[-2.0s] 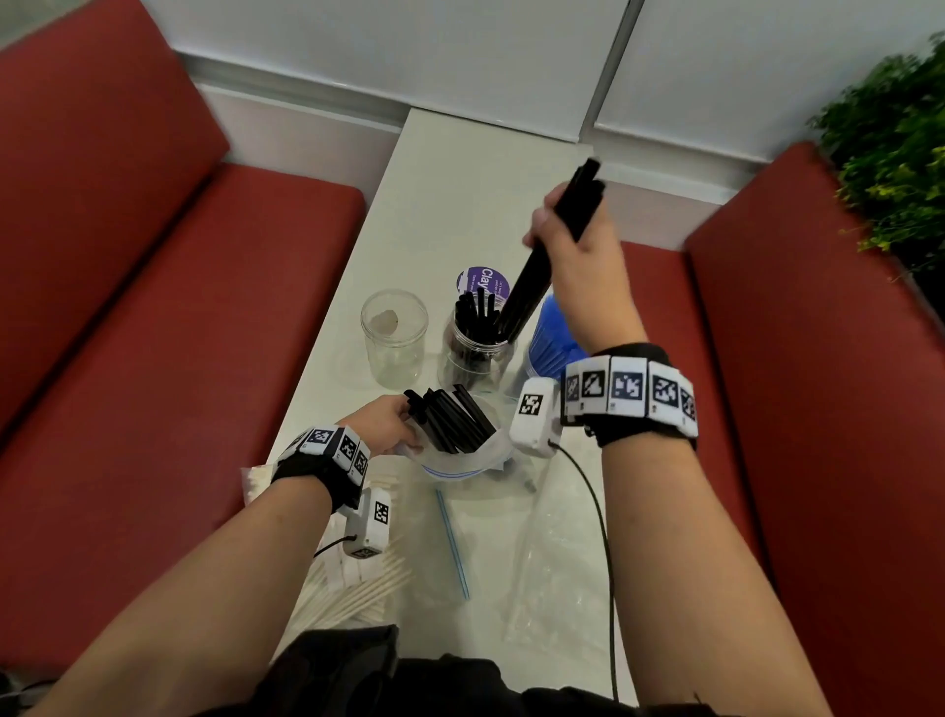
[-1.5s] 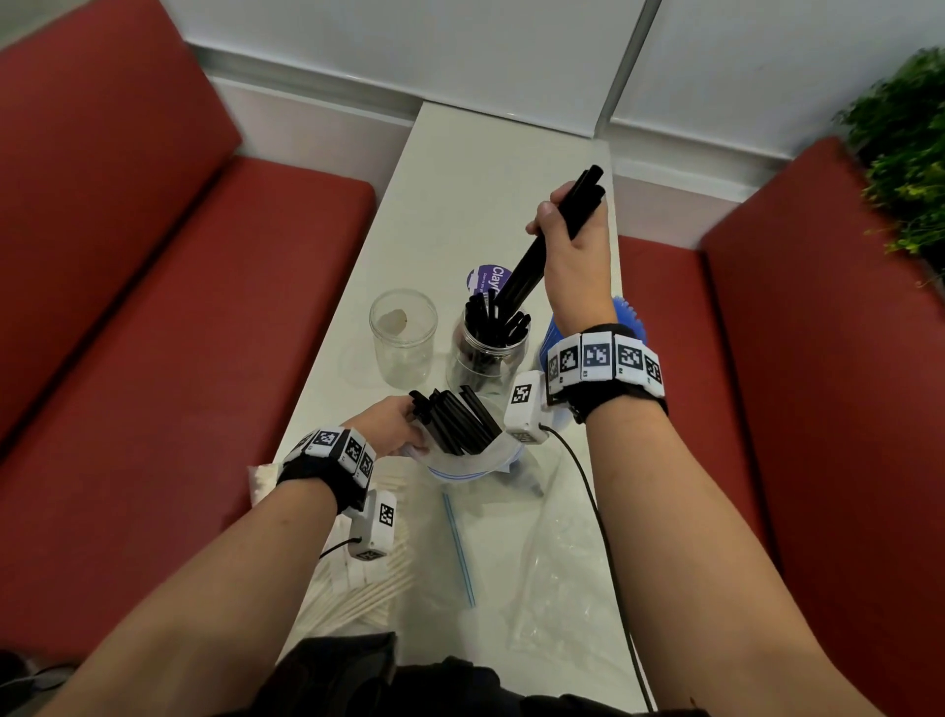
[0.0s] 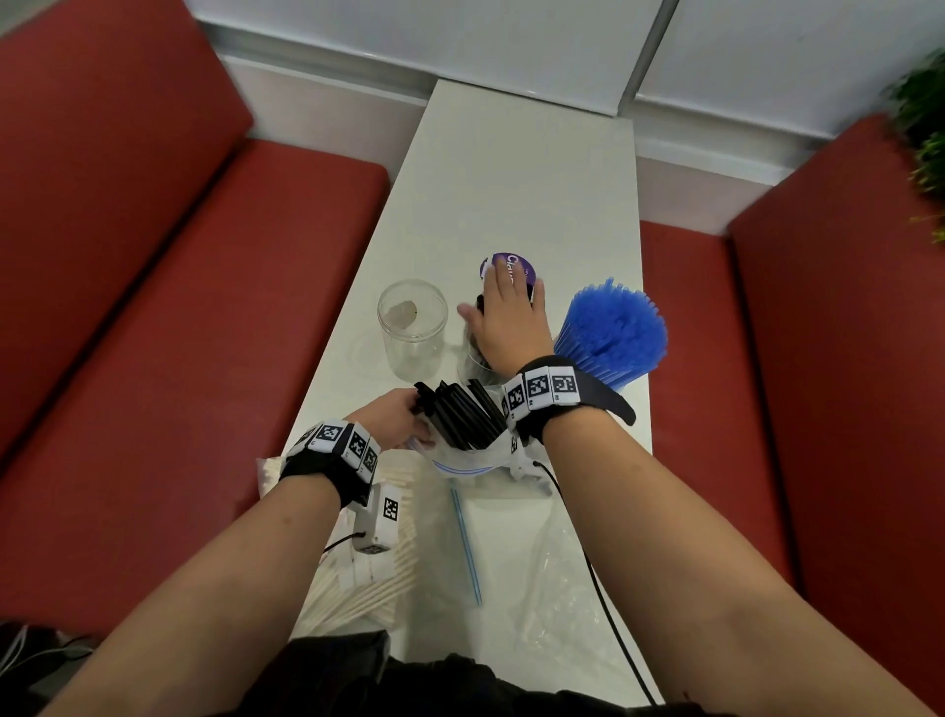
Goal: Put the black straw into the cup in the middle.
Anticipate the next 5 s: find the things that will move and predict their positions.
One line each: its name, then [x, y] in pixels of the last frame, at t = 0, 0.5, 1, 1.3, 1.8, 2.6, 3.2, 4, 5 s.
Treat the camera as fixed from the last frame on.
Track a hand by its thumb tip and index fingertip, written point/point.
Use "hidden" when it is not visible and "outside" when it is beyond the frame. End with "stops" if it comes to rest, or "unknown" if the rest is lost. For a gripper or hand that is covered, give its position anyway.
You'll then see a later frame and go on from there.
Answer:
bunch of black straws: hidden hidden [469, 419] [475, 424] [512, 388] [570, 237] [570, 257] hidden hidden
left hand: [423, 440]/[434, 422] [424, 440]/[441, 420] [420, 442]/[438, 423] [420, 436]/[441, 424] [421, 436]/[445, 426] [420, 436]/[440, 414] [423, 430]/[438, 412] [421, 430]/[440, 421] [420, 421]/[441, 418]
right hand: [466, 300]/[492, 258] [497, 393]/[488, 379] [476, 434]/[483, 407] [475, 434]/[481, 415] [497, 386]/[497, 380] [565, 210]/[574, 202] [568, 234]/[577, 226] [474, 285]/[506, 250] [480, 420]/[477, 397]

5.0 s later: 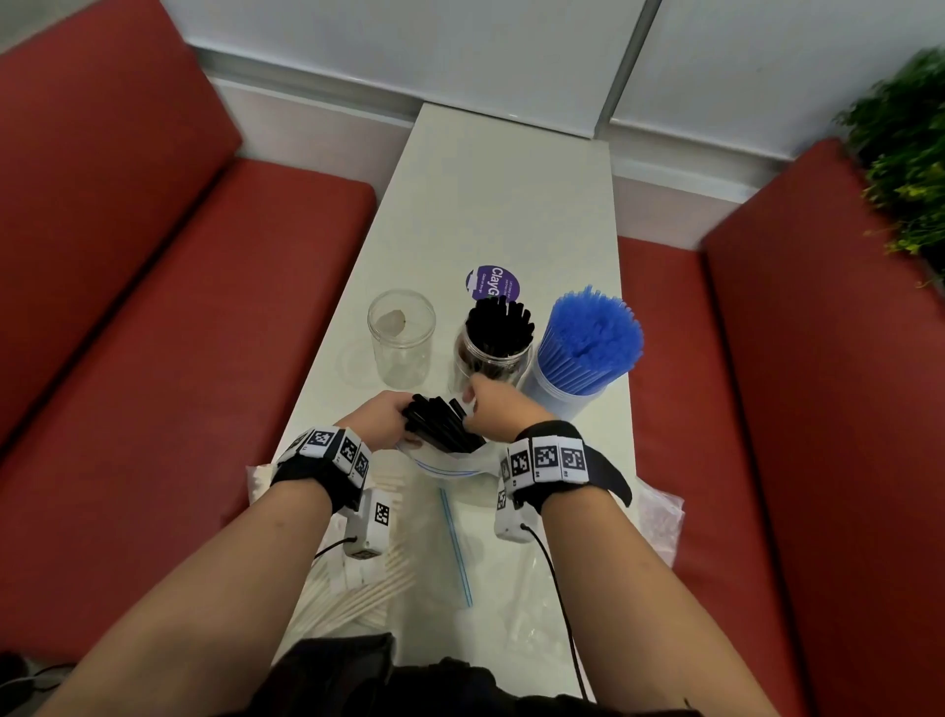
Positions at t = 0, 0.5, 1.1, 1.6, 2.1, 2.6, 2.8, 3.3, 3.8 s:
bunch of black straws: hidden [460, 428] [515, 337] [548, 270] [556, 256] [521, 300] [522, 290] hidden hidden
clear zip bag for black straws: [450, 458] [455, 468] [466, 461] [472, 452] [472, 450] [467, 454] stops
left hand: [410, 424]/[430, 421] [418, 443]/[450, 424] [423, 446]/[446, 419] [424, 442]/[444, 414] stops
right hand: [469, 421]/[465, 400] [456, 443]/[462, 432] [505, 315]/[509, 307] [540, 248]/[548, 239] [558, 230]/[566, 221] [501, 306]/[505, 294] [515, 257]/[524, 240] [492, 282]/[499, 257] [461, 317]/[495, 275]

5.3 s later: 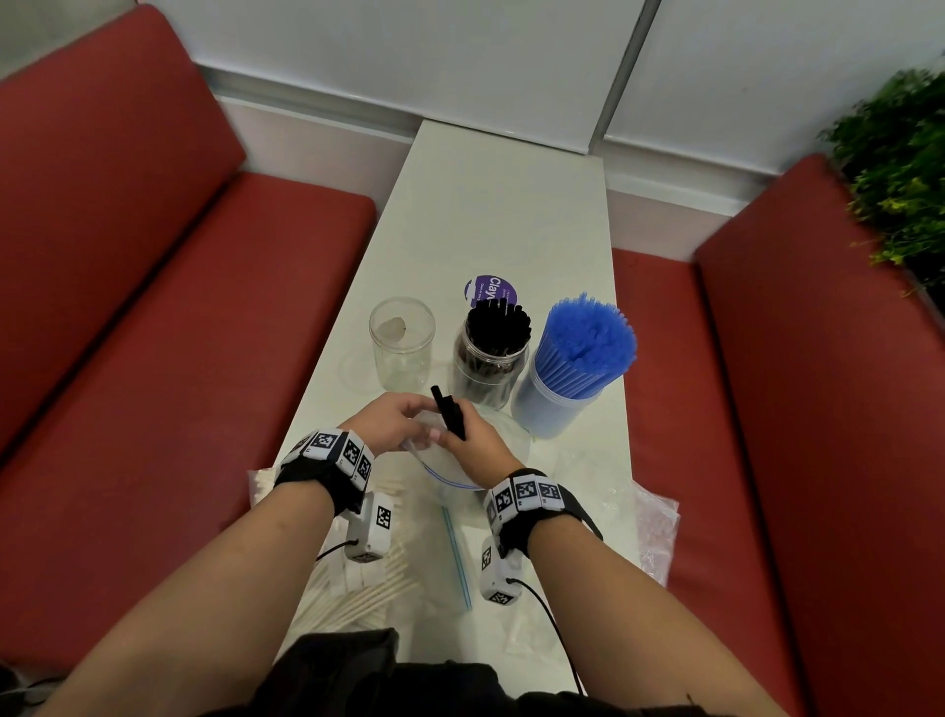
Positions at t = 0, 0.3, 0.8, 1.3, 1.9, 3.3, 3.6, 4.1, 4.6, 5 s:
bunch of black straws: [450, 417] [484, 381] [538, 254] [531, 279] hidden hidden hidden hidden hidden hidden
clear zip bag for black straws: [458, 460] [453, 457] [468, 451] [466, 451] [466, 451] [458, 445] [463, 458] [462, 440] [488, 438] [514, 379]
left hand: [428, 436]/[448, 413] [421, 440]/[447, 420] [420, 439]/[446, 418] [420, 439]/[445, 419] [419, 441]/[444, 419] [424, 433]/[419, 395] [403, 456]/[414, 434] [391, 434]/[410, 409] [493, 355]/[490, 361] [442, 262]/[453, 275]
right hand: [429, 430]/[438, 405] [456, 350]/[466, 355] [518, 225]/[528, 230] [503, 271]/[511, 277] [495, 269]/[480, 270] [481, 377]/[472, 375] [526, 453]/[551, 435] [537, 432]/[537, 435] [509, 345]/[529, 366] [619, 365]/[619, 371]

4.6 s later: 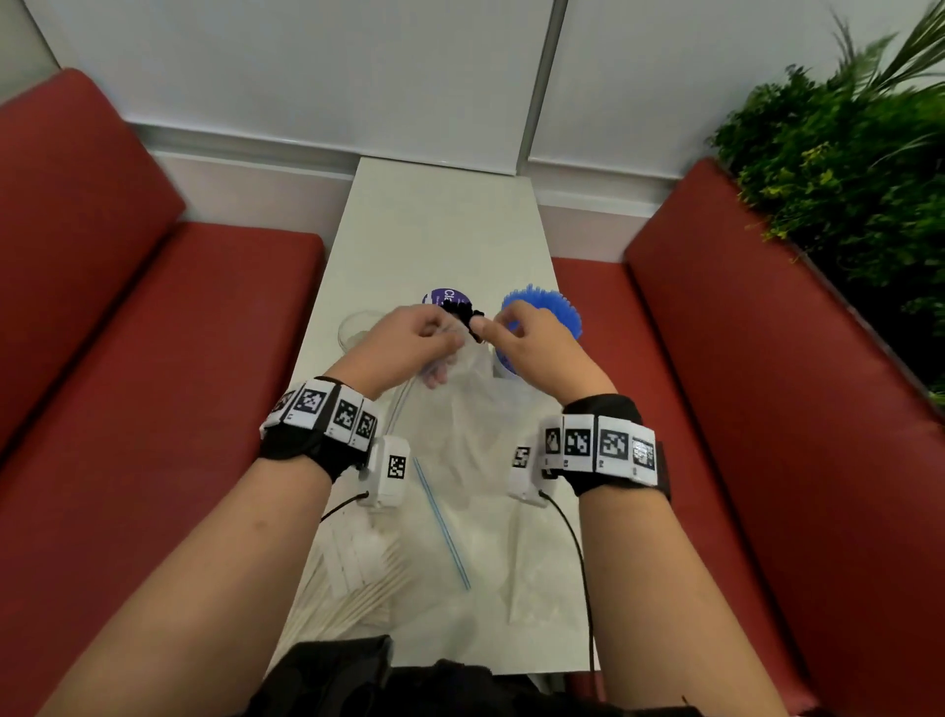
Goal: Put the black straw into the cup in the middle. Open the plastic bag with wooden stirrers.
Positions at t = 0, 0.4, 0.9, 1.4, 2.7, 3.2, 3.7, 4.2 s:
clear zip bag for black straws: [465, 407] [481, 353] [508, 329] [499, 363] [477, 377] [490, 311] [492, 311] [499, 344]
left hand: [460, 334]/[457, 340] [405, 258]/[416, 269] [396, 210]/[409, 259] [517, 239]/[504, 279] [413, 274]/[389, 298] [376, 246]/[380, 248] [381, 219]/[381, 222] [495, 221]/[465, 252]
right hand: [472, 320]/[491, 341] [567, 331]/[568, 335] [644, 249]/[634, 290] [501, 295]/[501, 277] [547, 259]/[556, 235] [619, 260]/[617, 254] [619, 260]/[620, 252] [491, 301]/[504, 254]

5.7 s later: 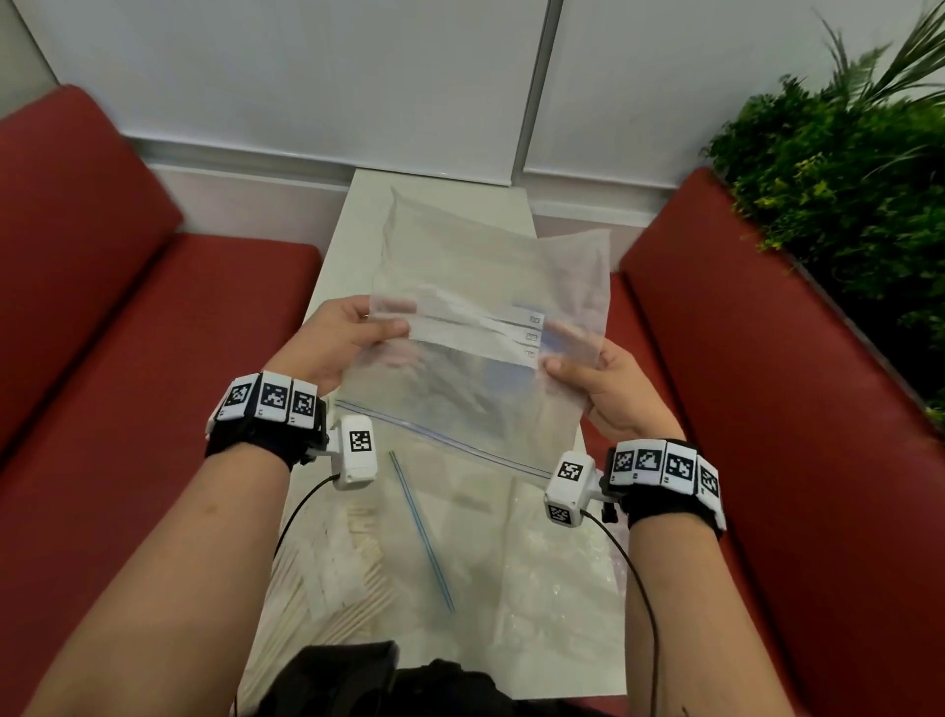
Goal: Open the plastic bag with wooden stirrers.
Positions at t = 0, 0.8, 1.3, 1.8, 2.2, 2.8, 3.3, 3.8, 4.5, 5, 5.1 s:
clear zip bag for black straws: [480, 340] [463, 388] [589, 401] [605, 522] [579, 505] [516, 484] stops
zip bag of wooden stirrers: [344, 562] [344, 562] [344, 562] [344, 562] [344, 562] [344, 562] [311, 545] [316, 473] [307, 450] [328, 453] [330, 455]
left hand: [406, 327]/[413, 310] [446, 353]/[447, 347] [542, 371]/[539, 354] [556, 514]/[532, 479] [510, 522]/[488, 489] [385, 487]/[389, 491] [359, 475]/[360, 490] [338, 403]/[354, 419] [338, 388]/[339, 400] [365, 383]/[366, 397] [367, 382]/[370, 398]
right hand: [549, 367]/[544, 332] [512, 409]/[516, 336] [582, 404]/[575, 396] [597, 537]/[632, 522] [558, 533]/[600, 494] [435, 489]/[438, 486] [364, 493]/[369, 504] [337, 416]/[340, 423] [362, 409]/[367, 415] [367, 394]/[364, 408] [363, 383]/[362, 407]

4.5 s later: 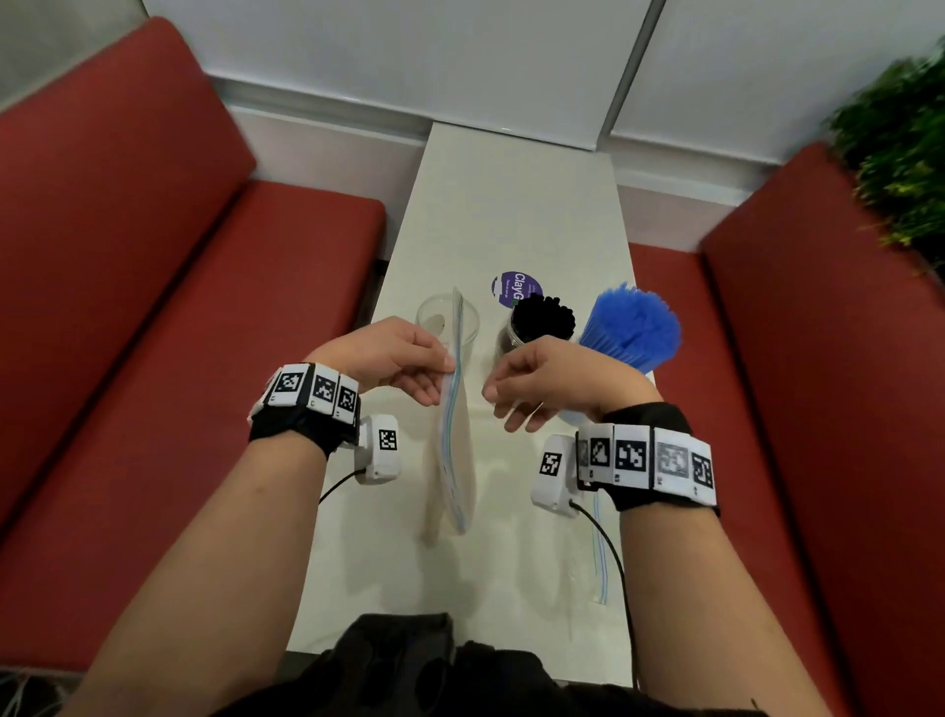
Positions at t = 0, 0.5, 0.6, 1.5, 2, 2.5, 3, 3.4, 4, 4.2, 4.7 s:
zip bag of wooden stirrers: [450, 436] [475, 442] [478, 444] [479, 441] [476, 419] [469, 429] [462, 445] [474, 453] [463, 450] [470, 449] [482, 443]
left hand: [453, 365]/[451, 377] [483, 363]/[479, 378] [481, 361]/[483, 378] [471, 365]/[476, 376] [437, 382]/[440, 374] [437, 371]/[452, 390] [449, 395]/[454, 406] [468, 412]/[474, 366] [412, 402]/[421, 407] [401, 420]/[417, 401] [418, 441]/[434, 426]
right hand: [484, 391]/[486, 398] [483, 375]/[476, 388] [481, 363]/[476, 387] [482, 368]/[477, 377] [509, 386]/[497, 383] [486, 361]/[467, 387] [495, 394]/[470, 403] [491, 386]/[478, 414] [498, 439]/[494, 422] [529, 425]/[529, 429] [522, 406]/[516, 413]

